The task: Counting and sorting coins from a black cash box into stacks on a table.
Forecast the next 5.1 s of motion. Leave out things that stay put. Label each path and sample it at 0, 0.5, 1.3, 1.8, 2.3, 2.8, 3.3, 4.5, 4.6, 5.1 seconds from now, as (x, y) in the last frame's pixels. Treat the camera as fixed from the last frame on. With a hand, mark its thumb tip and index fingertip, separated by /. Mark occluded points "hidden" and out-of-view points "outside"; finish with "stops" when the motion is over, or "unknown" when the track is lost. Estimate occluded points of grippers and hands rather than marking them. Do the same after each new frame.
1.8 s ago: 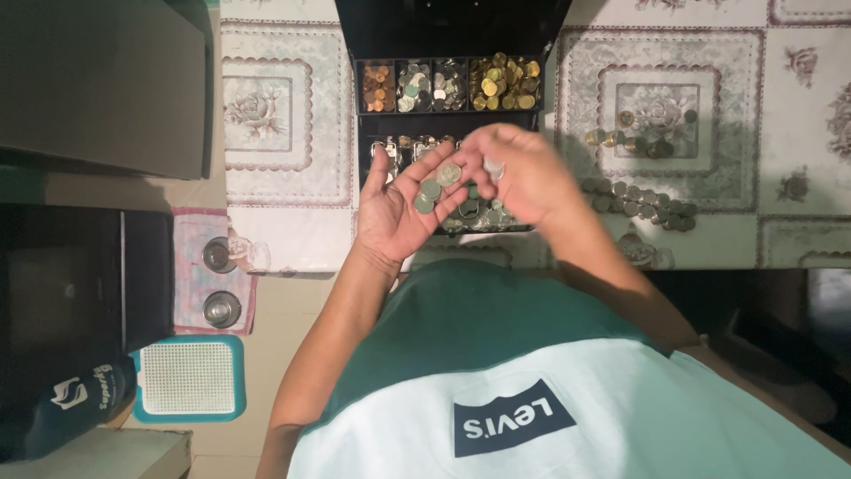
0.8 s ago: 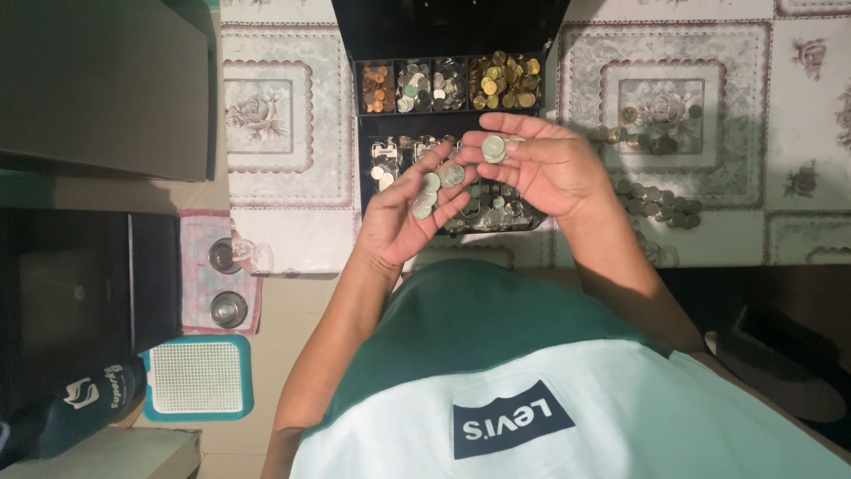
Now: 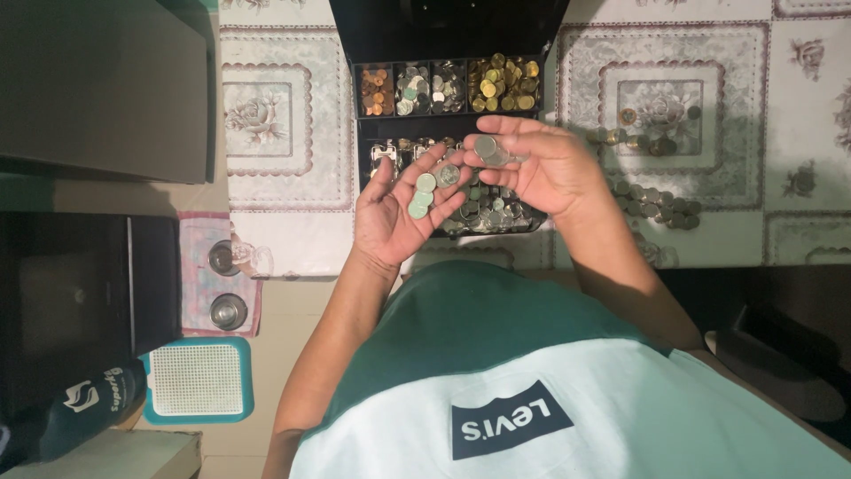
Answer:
small bunch of silver coins: (428, 189) (426, 200) (472, 239) hidden hidden hidden hidden hidden hidden hidden
small stack of silver coins: (489, 150) (507, 179) hidden hidden hidden hidden (599, 230) (592, 219) stops
left hand: (385, 155)/(443, 145) (408, 163)/(445, 167) (484, 214)/(493, 220) (472, 215)/(498, 224) (481, 178)/(514, 187) (533, 170)/(558, 170) (498, 177)/(496, 164) (471, 183)/(468, 167) stops
right hand: (508, 139)/(482, 124) (507, 153)/(498, 155) (480, 237)/(485, 224) (457, 264)/(463, 243) (501, 249)/(503, 226) (557, 237)/(558, 223) (595, 225)/(600, 217) (589, 226)/(612, 208) (589, 225)/(609, 206) (591, 216)/(603, 202)

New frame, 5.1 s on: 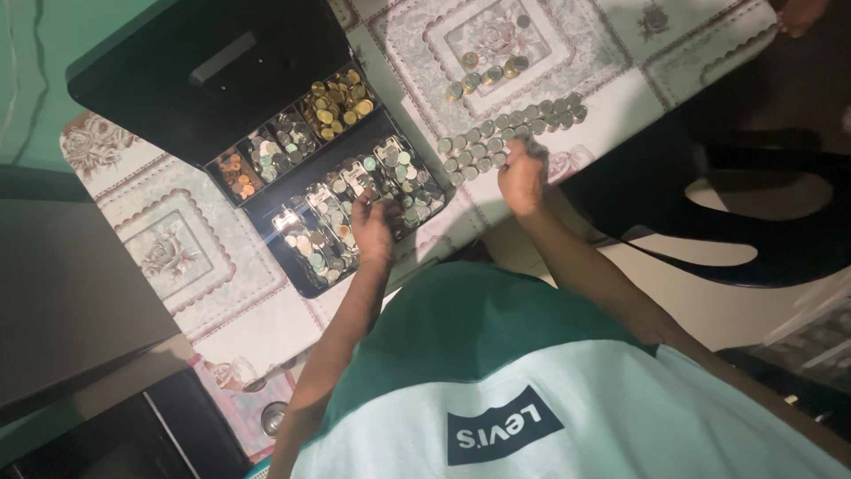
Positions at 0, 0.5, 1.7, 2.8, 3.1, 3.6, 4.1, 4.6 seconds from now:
left hand: (381, 201)/(372, 188) (412, 186)/(407, 178) (410, 188)/(415, 178) (369, 276)/(363, 259) (350, 277)/(346, 271) (308, 278)/(307, 273) (299, 243)/(301, 244) (332, 232)/(331, 227)
right hand: (506, 162)/(507, 145) (515, 87)/(513, 78) (527, 21)/(517, 9) (387, 229)/(381, 228) (361, 235)/(362, 230) (320, 256)/(312, 246) (337, 213)/(336, 217) (338, 214)/(332, 214)

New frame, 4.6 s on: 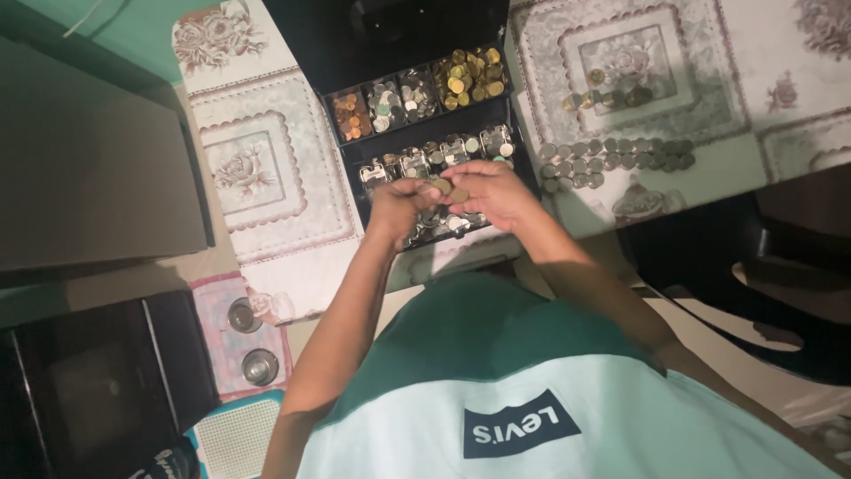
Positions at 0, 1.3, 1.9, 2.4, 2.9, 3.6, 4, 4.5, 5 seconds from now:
bunch of gold and silver coins: (449, 190) (601, 152) hidden hidden (621, 152) (643, 146) (610, 173) (586, 193) (592, 193)
stack of gold-rimmed coins: (640, 96) (640, 96) (631, 99) (625, 98) (637, 106) (659, 118) (624, 141) (618, 158) (613, 166)
left hand: (438, 193)/(437, 189) (594, 124)/(602, 132) (605, 152)/(610, 148) (602, 153)/(603, 145) (620, 139)/(626, 125) (618, 119)/(651, 119) (590, 148)/(624, 146) (574, 173)/(596, 172) (580, 173)/(603, 172)
right hand: (457, 177)/(447, 176) (646, 115)/(643, 102) (637, 104)/(643, 77) (639, 100)/(639, 83) (636, 102)/(635, 88) (672, 118)/(664, 115) (634, 144)/(622, 141) (629, 165)/(623, 158) (616, 178)/(610, 170)

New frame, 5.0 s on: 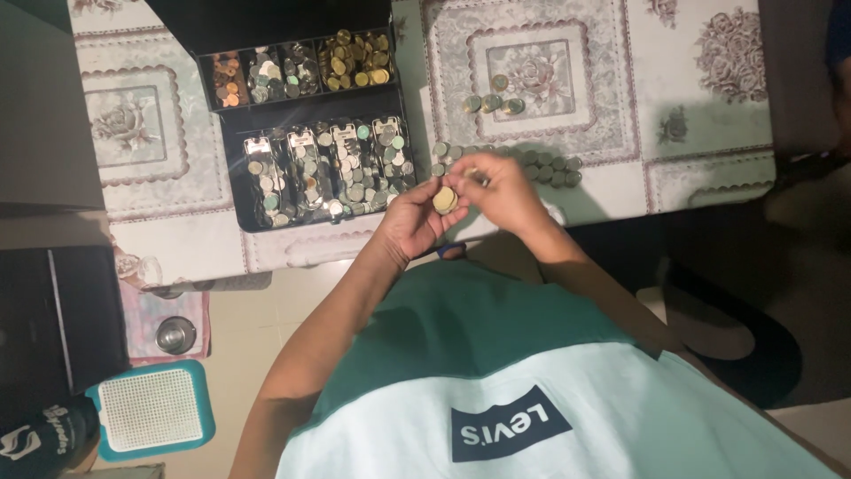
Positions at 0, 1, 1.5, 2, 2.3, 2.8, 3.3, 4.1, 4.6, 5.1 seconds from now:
left hand: (434, 176)/(457, 178) (421, 160)/(456, 170) (425, 162)/(454, 167) (436, 168)/(457, 166) (440, 171)/(452, 170) (439, 170)/(457, 170) (450, 197)/(458, 184) (460, 99)/(460, 101) (463, 108)/(463, 93) (464, 106)/(460, 95)
right hand: (457, 185)/(452, 176) (459, 179)/(450, 169) (457, 164)/(448, 144) (452, 190)/(452, 174) (454, 173)/(460, 172) (456, 177)/(460, 169) (458, 188)/(459, 187) (557, 200)/(554, 200) (559, 199)/(557, 199) (494, 138)/(478, 93)

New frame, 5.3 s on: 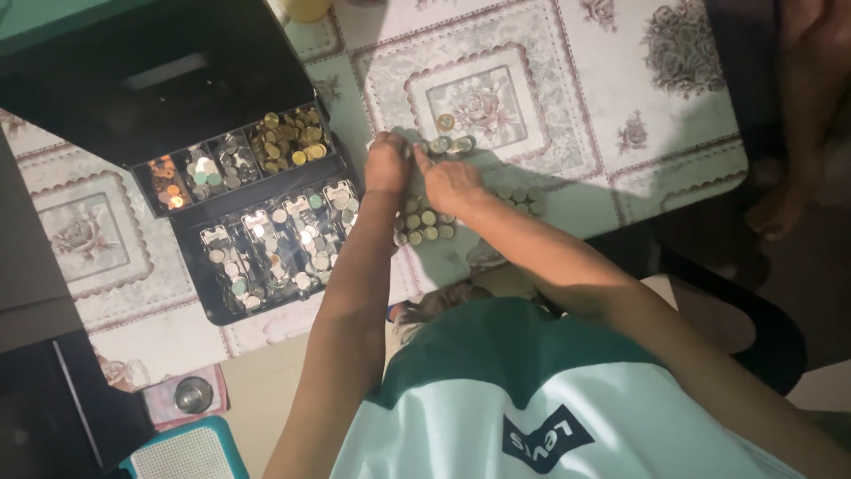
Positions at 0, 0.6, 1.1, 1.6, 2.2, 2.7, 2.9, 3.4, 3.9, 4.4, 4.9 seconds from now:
bunch of gold and silver coins: hidden hidden hidden hidden hidden hidden hidden (421, 207) (406, 225) (398, 231) (366, 262)
stack of gold-rimmed coins: (441, 145) (441, 145) (441, 145) (441, 145) (441, 145) (441, 145) (438, 147) (436, 151) (437, 156) (438, 163) (439, 170)
left hand: (409, 149)/(405, 144) (411, 155)/(406, 146) (421, 162)/(408, 135) (440, 146)/(443, 146) (427, 159)/(421, 138) (428, 161)/(420, 140) (425, 167)/(416, 123) (413, 181)/(423, 194) (406, 216)/(409, 195) (396, 236)/(406, 187) (319, 245)/(368, 203)
right hand: (440, 182)/(420, 142) (442, 189)/(423, 146) (459, 156)/(449, 126) (457, 160)/(459, 132) (455, 171)/(429, 140) (453, 175)/(428, 141) (437, 151)/(440, 138) (433, 153)/(428, 145) (430, 164)/(427, 149) (435, 144)/(435, 131) (447, 167)/(434, 164)

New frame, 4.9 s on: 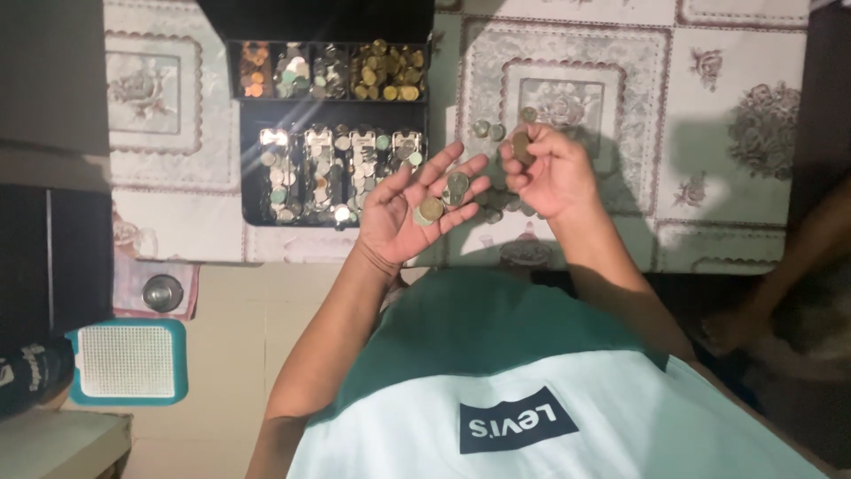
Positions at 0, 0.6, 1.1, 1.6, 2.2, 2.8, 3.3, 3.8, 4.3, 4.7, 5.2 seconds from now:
bunch of gold and silver coins: (441, 201) (379, 224) (379, 221) (390, 225) (392, 227) (396, 224) (395, 227) (396, 228) (404, 221) (427, 225) (463, 199)
stack of gold-rimmed coins: (523, 146) (471, 174) (437, 191) (453, 192) (453, 193) (459, 189) (454, 181) (450, 193) (420, 213) hidden hidden
left hand: (408, 166)/(462, 146) (311, 182)/(394, 162) (308, 165)/(400, 168) (321, 171)/(414, 182) (321, 176)/(414, 190) (321, 176)/(415, 189) (323, 177)/(417, 192) (326, 177)/(418, 193) (375, 177)/(427, 189) (425, 183)/(430, 207) (472, 182)/(481, 179)
right hand: (538, 144)/(527, 137) (479, 174)/(469, 170) (447, 191)/(446, 186) (437, 198)/(428, 187) (436, 199)/(425, 189) (443, 191)/(431, 184) (442, 186)/(437, 181) (420, 205)/(429, 194) (420, 202)/(418, 193) (465, 198)/(456, 198) (544, 215)/(530, 215)

